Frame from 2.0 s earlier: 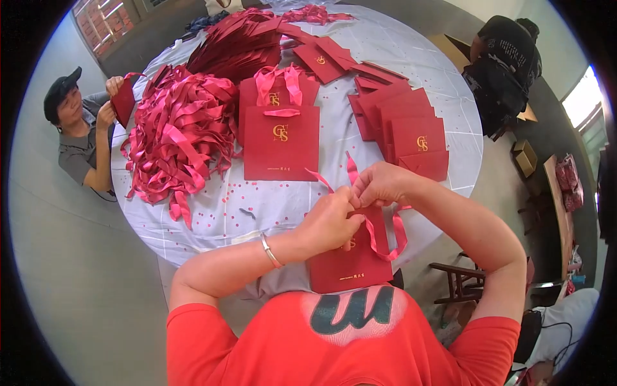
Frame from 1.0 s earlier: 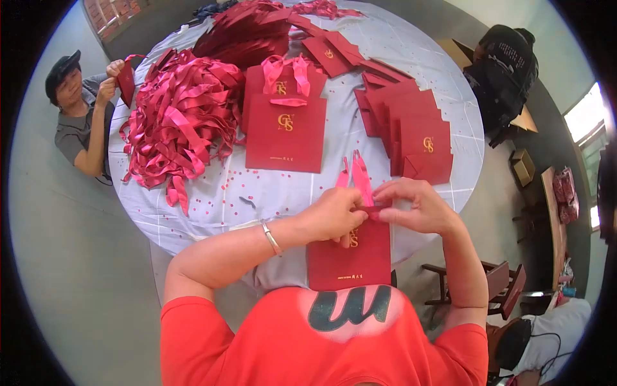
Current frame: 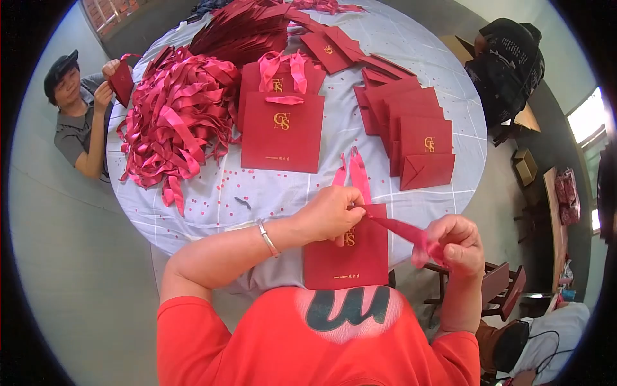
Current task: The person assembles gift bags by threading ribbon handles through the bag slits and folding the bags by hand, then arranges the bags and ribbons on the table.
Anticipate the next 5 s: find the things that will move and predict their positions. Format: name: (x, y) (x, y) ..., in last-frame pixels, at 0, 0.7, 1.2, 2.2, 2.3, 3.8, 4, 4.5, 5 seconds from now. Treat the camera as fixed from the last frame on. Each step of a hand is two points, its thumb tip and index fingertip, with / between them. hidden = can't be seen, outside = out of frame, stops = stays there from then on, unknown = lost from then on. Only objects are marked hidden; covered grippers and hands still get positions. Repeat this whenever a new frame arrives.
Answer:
pink satin ribbon handle: (410, 234) (360, 189) (356, 184) stops
left hand: (362, 211)/(359, 214) (340, 206)/(349, 208) (321, 207)/(328, 209) (322, 207)/(329, 211) (323, 207)/(329, 210) (325, 216)/(329, 213) (326, 216)/(329, 213) (328, 215)/(326, 212) (330, 221)/(329, 213)
right hand: (447, 252)/(430, 232) (366, 208)/(368, 201) (365, 206)/(367, 201) (351, 208)/(352, 200) (351, 208)/(353, 200) (351, 205)/(351, 198) (351, 205)/(351, 198) (350, 206)/(351, 199) (347, 215)/(348, 207)

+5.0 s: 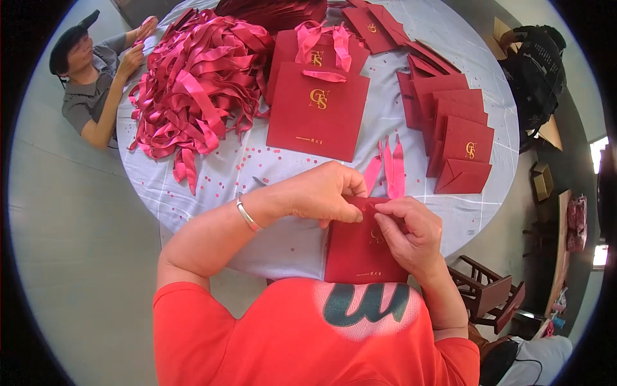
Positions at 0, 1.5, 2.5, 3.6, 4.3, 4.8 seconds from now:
red gift bag with gold logo: (366, 241) (363, 242) (375, 247) (374, 241) (379, 219) (311, 125)
pink satin ribbon handle: (394, 179) (395, 179) (400, 230) (384, 206) (391, 181) (324, 86)
left hand: (360, 218)/(359, 209) (360, 216)/(361, 203) (363, 216)/(365, 198) (354, 199)/(347, 183) (360, 183)/(349, 177) (268, 73)/(274, 76)
right hand: (379, 215)/(382, 208) (367, 216)/(371, 214) (366, 195)/(361, 191) (417, 177)/(423, 179) (419, 182)/(423, 180) (361, 90)/(370, 76)

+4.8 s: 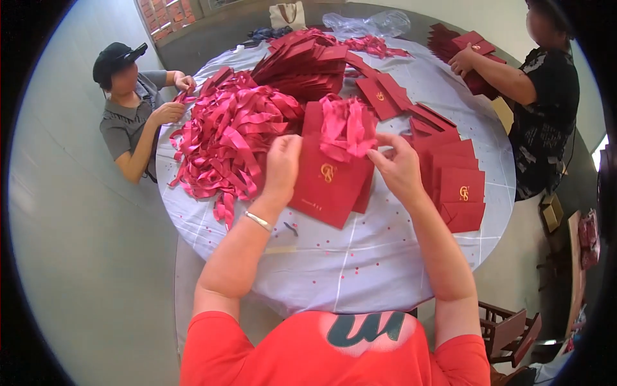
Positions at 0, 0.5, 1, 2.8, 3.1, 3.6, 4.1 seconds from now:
red gift bag with gold logo: (330, 181) (327, 189) (334, 182) (324, 171) (335, 167) (326, 163) (323, 167)
pink satin ribbon handle: (340, 150) (342, 164) (341, 153) (325, 141) (332, 144) stops
left hand: (296, 137)/(300, 140) (309, 159)/(302, 148) (311, 162)/(307, 144) (307, 158)/(295, 132) (341, 189)/(350, 167) (357, 209)/(362, 189) (359, 206)/(362, 182)
right hand: (369, 152)/(376, 140) (352, 182)/(378, 152) (367, 161)/(376, 148) (350, 175)/(370, 142) (368, 164)/(382, 141) (366, 181)/(367, 160) (332, 158)/(332, 120)

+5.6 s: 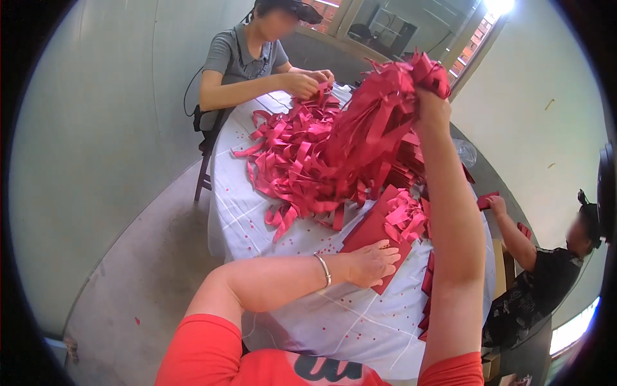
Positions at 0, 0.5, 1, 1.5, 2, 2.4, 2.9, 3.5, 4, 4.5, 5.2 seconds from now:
large bunch of pink ribbons: (384, 116) (473, 99) (542, 222) (476, 316) (470, 309) (474, 307) (475, 309) stops
small bunch of pink ribbons: hidden hidden hidden hidden hidden (334, 169) (334, 169) (341, 170) (345, 168) (357, 172) (390, 202)
left hand: (377, 285)/(390, 270) (377, 287)/(390, 275) (369, 281)/(388, 269) (374, 288)/(389, 279) (391, 309)/(398, 302) (371, 226)/(383, 204) (336, 200)/(335, 180) (321, 182)/(324, 174) (339, 161)/(338, 157) (353, 148)/(351, 141) (388, 200)/(391, 196)
right hand: (414, 82)/(421, 74) (514, 68)/(516, 63) (578, 204)/(584, 195) (497, 305)/(503, 303) (462, 317)/(478, 302) (471, 320)/(491, 312) (470, 326)/(473, 325) (471, 327)/(473, 326) (476, 324)/(480, 322) (487, 325)/(492, 323) (350, 208)/(378, 178)

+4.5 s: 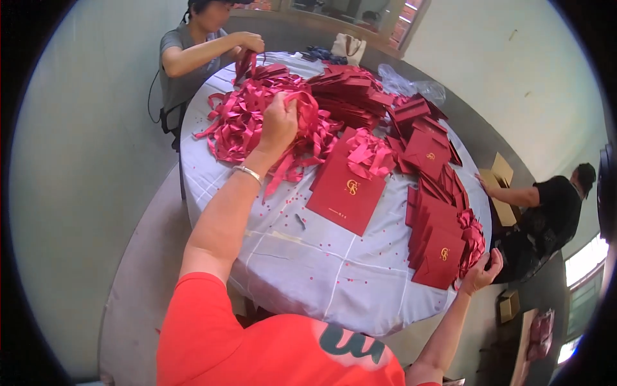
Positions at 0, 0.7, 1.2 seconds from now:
small bunch of pink ribbons: (302, 118) (338, 136) (351, 126)
left hand: (295, 99)/(293, 94) (336, 135)/(337, 130) (341, 142)/(342, 120)
right hand: (488, 253)/(493, 249) (308, 155)/(331, 121) (366, 113)/(358, 112)

